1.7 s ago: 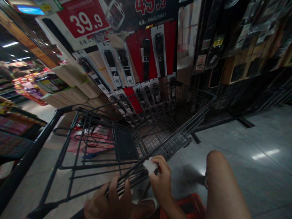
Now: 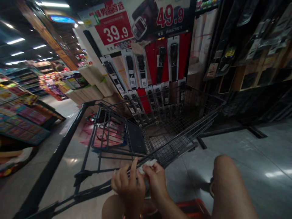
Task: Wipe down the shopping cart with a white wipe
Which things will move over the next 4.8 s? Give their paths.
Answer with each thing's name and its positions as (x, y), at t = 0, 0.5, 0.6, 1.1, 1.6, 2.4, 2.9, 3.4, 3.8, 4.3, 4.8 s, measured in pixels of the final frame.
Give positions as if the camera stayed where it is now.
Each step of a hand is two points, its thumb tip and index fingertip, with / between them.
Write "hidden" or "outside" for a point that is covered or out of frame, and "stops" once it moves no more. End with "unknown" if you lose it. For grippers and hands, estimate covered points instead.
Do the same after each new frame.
crumpled white wipe: (147, 165) (143, 166) (144, 166) (144, 172) (150, 170) (163, 165) (164, 165) (171, 163) (168, 164) (160, 167) (151, 171)
left hand: (135, 170)/(136, 160) (129, 181)/(126, 169) (129, 179)/(127, 167) (131, 176)/(130, 164) (135, 172)/(131, 164) (137, 168)/(134, 164) (137, 168)/(132, 166) (138, 168)/(136, 165) (134, 168)/(132, 164) (134, 169)/(132, 164) (131, 178)/(132, 163)
right hand: (143, 166)/(143, 164) (139, 167)/(140, 168) (139, 169)/(138, 172) (145, 178)/(140, 173) (153, 174)/(149, 170) (164, 165)/(162, 163) (165, 165)/(164, 164) (172, 163)/(172, 163) (165, 164)/(165, 166) (157, 168)/(158, 166) (145, 173)/(146, 172)

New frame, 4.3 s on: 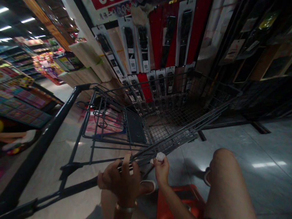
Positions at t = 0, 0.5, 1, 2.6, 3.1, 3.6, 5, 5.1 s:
crumpled white wipe: (159, 158) (149, 161) (131, 169) (170, 151) (173, 147) (175, 143) (173, 145) (173, 145)
left hand: (131, 160)/(129, 156) (127, 170)/(129, 155) (125, 178)/(126, 161) unknown
right hand: (155, 158)/(157, 156) (144, 164)/(145, 162) (122, 176)/(123, 174) (169, 149)/(170, 150) (172, 146)/(173, 149) (173, 144)/(174, 144) unknown

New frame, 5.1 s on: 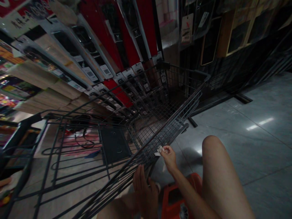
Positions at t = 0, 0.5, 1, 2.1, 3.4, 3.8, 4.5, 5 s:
crumpled white wipe: (159, 151) (166, 150) (163, 150) (147, 156) (166, 144) (171, 140) (171, 140) (167, 141)
left hand: (147, 178)/(143, 165) (147, 178)/(142, 165) (145, 179)/(143, 163) (146, 180)/(144, 164) (136, 165)/(140, 163) (137, 165)/(140, 163) (138, 164)/(141, 163) (138, 166)/(142, 163)
right hand: (159, 149)/(163, 149) (165, 147)/(167, 148) (163, 147)/(165, 146) (149, 154)/(153, 151) (166, 141)/(168, 140) (171, 138)/(173, 139) (171, 137)/(172, 136) (167, 141)/(169, 137)

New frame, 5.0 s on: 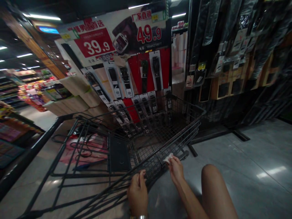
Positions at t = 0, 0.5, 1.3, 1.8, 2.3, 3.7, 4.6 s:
crumpled white wipe: (168, 158) (166, 156) (167, 157) (172, 160) (174, 159) (171, 151) (173, 149)
left hand: (143, 173)/(144, 174) (142, 174)/(144, 173) (142, 174)/(142, 174) (139, 176)/(142, 174) (140, 175)/(141, 175) (142, 175)/(143, 173) (159, 175)/(162, 167)
right hand: (169, 158)/(171, 156) (167, 157)/(169, 154) (168, 159)/(168, 157) (172, 158)/(173, 159) (175, 157)/(177, 158) (172, 151)/(173, 149) (173, 156)/(171, 152)

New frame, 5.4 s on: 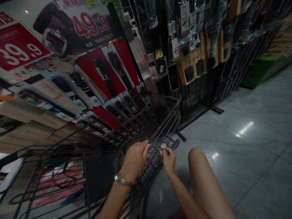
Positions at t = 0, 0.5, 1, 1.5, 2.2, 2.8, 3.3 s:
crumpled white wipe: (163, 148) (160, 145) (158, 138) (161, 140) (166, 142) (164, 142) (170, 132)
left hand: (149, 145)/(151, 142) (149, 145)/(151, 141) (148, 145)/(152, 144) (147, 147)/(151, 145) (144, 154)/(150, 158) (146, 159)/(151, 162) (146, 162)/(152, 168)
right hand: (163, 149)/(163, 148) (161, 143)/(161, 142) (157, 144)/(155, 140) (163, 142)/(162, 141) (163, 143)/(166, 145) (164, 146)/(167, 138) (177, 135)/(167, 131)

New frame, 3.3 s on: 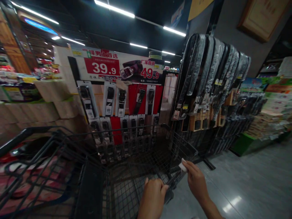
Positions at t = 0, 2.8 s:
crumpled white wipe: (183, 165) (159, 196)
left hand: (165, 184)/(167, 193) outside
right hand: (189, 170)/(181, 163) (162, 201)/(157, 193)

